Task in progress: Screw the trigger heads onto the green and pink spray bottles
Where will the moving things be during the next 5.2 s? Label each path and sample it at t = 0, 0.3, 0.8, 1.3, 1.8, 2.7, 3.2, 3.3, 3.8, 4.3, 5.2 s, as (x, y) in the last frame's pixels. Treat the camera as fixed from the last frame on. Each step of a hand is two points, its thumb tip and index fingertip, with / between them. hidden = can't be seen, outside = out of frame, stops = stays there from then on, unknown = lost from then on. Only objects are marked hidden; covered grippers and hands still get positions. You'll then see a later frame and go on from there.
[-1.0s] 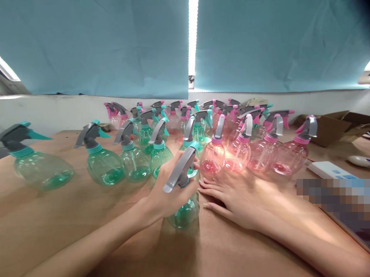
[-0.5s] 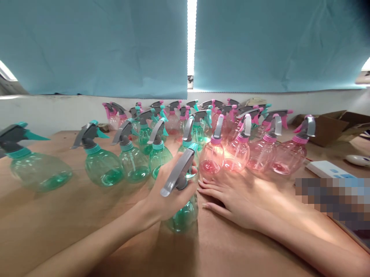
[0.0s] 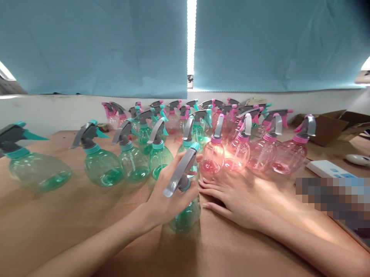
left hand: (195, 182)/(201, 158) (195, 184)/(201, 160) (197, 184)/(202, 162) (197, 188)/(203, 166) (196, 186)/(203, 168) (192, 187)/(199, 182) (193, 188)/(199, 174) (193, 187)/(200, 170) (195, 188)/(202, 165) (196, 187)/(202, 165) (195, 187)/(198, 173)

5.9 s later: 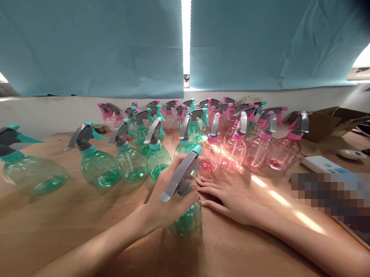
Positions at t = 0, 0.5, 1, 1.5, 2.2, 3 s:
left hand: (193, 187)/(198, 168) (195, 186)/(199, 165) (194, 186)/(200, 166) (194, 187)/(201, 165) (193, 184)/(197, 178) (198, 181)/(202, 164)

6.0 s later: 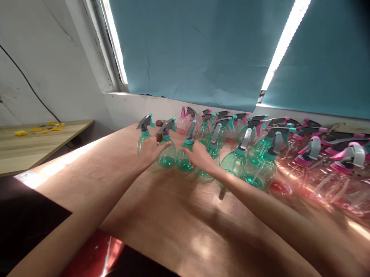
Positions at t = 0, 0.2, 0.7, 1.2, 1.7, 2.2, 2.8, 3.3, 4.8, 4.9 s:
green spray bottle with grey trigger head: (186, 153) (186, 155) (192, 178) (278, 233) (353, 234) (342, 215) (333, 205) (328, 204) (333, 204) (334, 204)
left hand: (171, 142)/(166, 135) (171, 142)/(165, 134) (187, 165)/(177, 150) (268, 192)/(261, 176) (312, 199)/(317, 190) (310, 191)/(315, 191) (308, 184)/(315, 176) (319, 185)/(312, 173) (304, 186)/(304, 183) (305, 186)/(305, 183)
right hand: (183, 149)/(187, 146) (182, 151)/(186, 147) (186, 172)/(192, 165) (244, 224)/(247, 205) (307, 240)/(284, 210) (301, 243)/(277, 200) (299, 230)/(278, 202) (299, 230)/(279, 203) stops

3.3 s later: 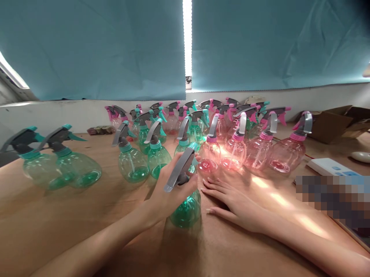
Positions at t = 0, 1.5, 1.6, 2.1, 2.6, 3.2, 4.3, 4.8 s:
green spray bottle with grey trigger head: (184, 199) (181, 200) (181, 200) (182, 197) (183, 194) (185, 189) (181, 191) (182, 190)
left hand: (198, 173)/(200, 161) (191, 177)/(191, 174) (191, 177)/(190, 174) (192, 175)/(195, 163) (194, 171)/(197, 155) (196, 169)/(200, 154) (191, 173)/(193, 164) (193, 171)/(197, 156)

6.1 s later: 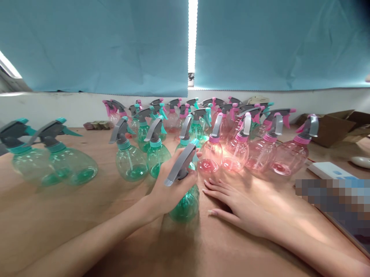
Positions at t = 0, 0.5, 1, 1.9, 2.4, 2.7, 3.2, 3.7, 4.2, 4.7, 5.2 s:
left hand: (197, 172)/(201, 156) (196, 174)/(197, 163) (194, 174)/(197, 159) (195, 172)/(200, 157) (196, 171)/(200, 158) (196, 171)/(200, 158) (197, 170)/(199, 159) (193, 172)/(197, 169) (194, 172)/(196, 169) (196, 172)/(195, 169) (188, 175)/(194, 157)

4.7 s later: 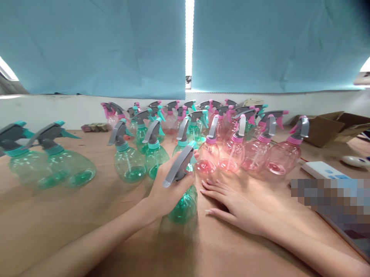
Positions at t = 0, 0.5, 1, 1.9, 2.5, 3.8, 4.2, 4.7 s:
green spray bottle with grey trigger head: (182, 194) (178, 194) (93, 202) (100, 172) (103, 167) (99, 164) stops
green spray bottle with grey trigger head: (129, 159) (129, 159) (129, 159) (129, 164) (126, 164) (146, 236) (175, 207) (179, 203)
left hand: (193, 172)/(192, 170) (185, 175)/(191, 158) (86, 178)/(83, 165) (96, 151)/(99, 151) (103, 147)/(98, 140) (156, 205)/(161, 187) (183, 182)/(192, 169) (189, 178)/(191, 180)
right hand: (207, 214)/(200, 192) (205, 214)/(198, 194) (149, 208)/(147, 198) (114, 165)/(137, 147) (116, 159)/(128, 160) (138, 237)/(152, 220) (198, 215)/(201, 204) (203, 223)/(196, 187)

